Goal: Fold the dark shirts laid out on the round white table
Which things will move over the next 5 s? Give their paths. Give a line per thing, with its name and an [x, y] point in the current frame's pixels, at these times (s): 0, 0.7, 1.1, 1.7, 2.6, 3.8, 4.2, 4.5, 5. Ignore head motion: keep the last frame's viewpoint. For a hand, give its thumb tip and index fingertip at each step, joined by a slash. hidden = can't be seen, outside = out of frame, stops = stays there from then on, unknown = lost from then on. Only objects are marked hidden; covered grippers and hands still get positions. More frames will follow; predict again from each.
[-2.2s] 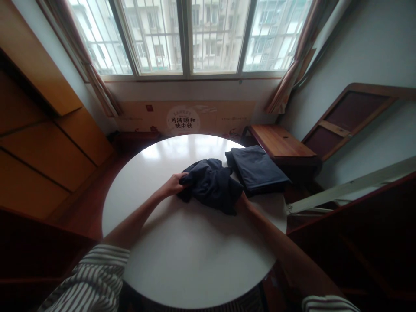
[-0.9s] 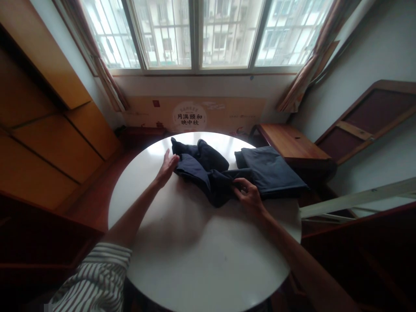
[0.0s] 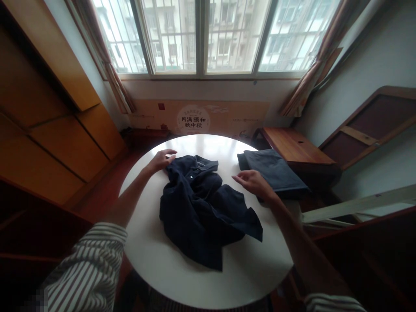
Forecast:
navy short-sleeved button-up shirt: [202, 211] [201, 235] [204, 236] [202, 184] [204, 177] [197, 199] [197, 198] [193, 199] [191, 198]
left hand: [176, 157]/[176, 154] [171, 192]/[176, 190] [176, 177]/[180, 174] [175, 127]/[173, 118] [159, 198]/[165, 191] [162, 168]/[161, 169] [156, 151]/[155, 151] [144, 150]/[143, 148] [173, 161]/[173, 156]
right hand: [229, 180]/[233, 186] [230, 218]/[226, 212] [211, 199]/[214, 188] [220, 128]/[219, 119] [249, 216]/[236, 210] [214, 206]/[209, 203] [176, 243]/[172, 217] [174, 265]/[164, 229] [175, 210]/[175, 205]

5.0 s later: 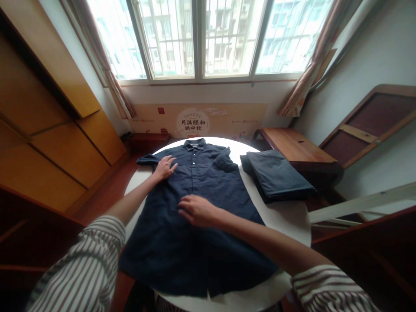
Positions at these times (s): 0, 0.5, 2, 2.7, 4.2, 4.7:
left hand: [175, 165]/[175, 159] [182, 169]/[179, 161] [177, 171]/[179, 168] [127, 263]/[142, 257] [151, 159]/[147, 155] [146, 156]/[141, 156]
right hand: [180, 214]/[179, 209] [229, 152]/[229, 150] [223, 234]/[216, 213] [284, 263]/[261, 254] [166, 249]/[157, 235] [166, 249]/[157, 236]

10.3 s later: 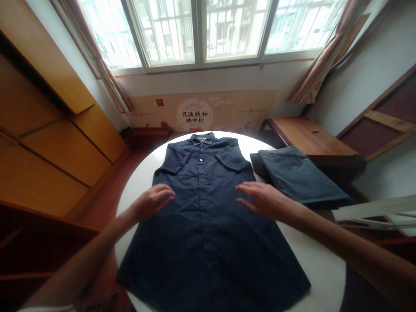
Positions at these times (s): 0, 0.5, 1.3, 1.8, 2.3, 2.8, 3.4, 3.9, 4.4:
navy short-sleeved button-up shirt: [203, 206] [205, 211] [205, 213] [204, 211] [205, 214] [205, 210] [204, 215] stops
left hand: [171, 199]/[175, 197] [124, 278]/[132, 260] [127, 277]/[132, 252] [124, 273]/[133, 258] [115, 280]/[113, 281] [122, 276]/[121, 276] [117, 271]/[107, 287] [148, 230]/[141, 222] [134, 260]/[136, 259]
right hand: [238, 199]/[234, 193] [299, 287]/[279, 270] [311, 290]/[285, 274] [278, 291]/[252, 280] outside/[250, 300] [215, 278]/[212, 265] [194, 252]/[185, 227] [194, 251]/[185, 227] [175, 210]/[178, 209]

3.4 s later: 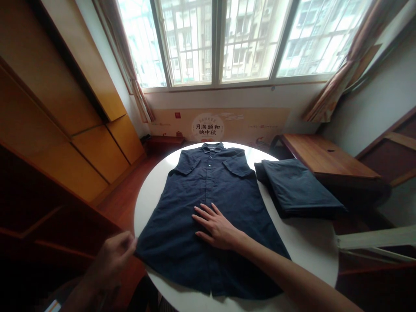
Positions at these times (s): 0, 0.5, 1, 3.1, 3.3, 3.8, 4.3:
navy short-sleeved button-up shirt: [208, 210] [209, 210] [206, 210] [235, 216] [231, 216] [235, 209] [240, 212]
left hand: [136, 240]/[127, 252] [161, 214]/[155, 210] [149, 235]/[150, 237] [277, 271]/[261, 261] [256, 211]/[248, 214] [273, 293]/[285, 268] [286, 302]/[296, 297]
right hand: [197, 237]/[191, 217] [197, 236]/[192, 217] [184, 202]/[187, 202] [238, 165]/[242, 161] [232, 156]/[235, 157] unknown

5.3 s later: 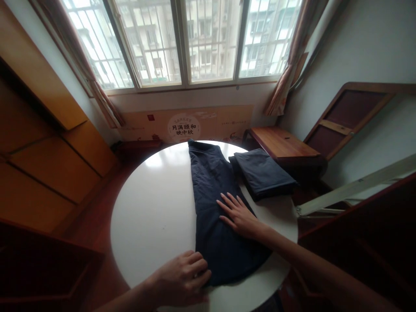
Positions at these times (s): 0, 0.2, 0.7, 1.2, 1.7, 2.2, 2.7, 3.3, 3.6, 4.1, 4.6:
navy short-sleeved button-up shirt: [220, 205] [219, 205] [220, 207] [219, 199] [200, 197] [200, 211] [198, 214] [198, 213] [199, 211] stops
left hand: [210, 291]/[208, 279] [208, 286]/[208, 287] [191, 175]/[192, 177] [195, 147]/[189, 147] [183, 148]/[179, 145] [210, 155]/[203, 158] [211, 157]/[209, 157] [199, 163]/[199, 161] [192, 167]/[192, 161] [197, 167]/[195, 159] [205, 161]/[202, 155]
right hand: [222, 219]/[216, 203] [230, 236]/[223, 217] [188, 247]/[204, 240] [197, 248]/[202, 248] [175, 261]/[178, 258] [211, 182]/[219, 184] [219, 182]/[221, 185] [216, 195]/[223, 200] [216, 193]/[224, 197] [174, 229]/[169, 210] [184, 280]/[167, 258]

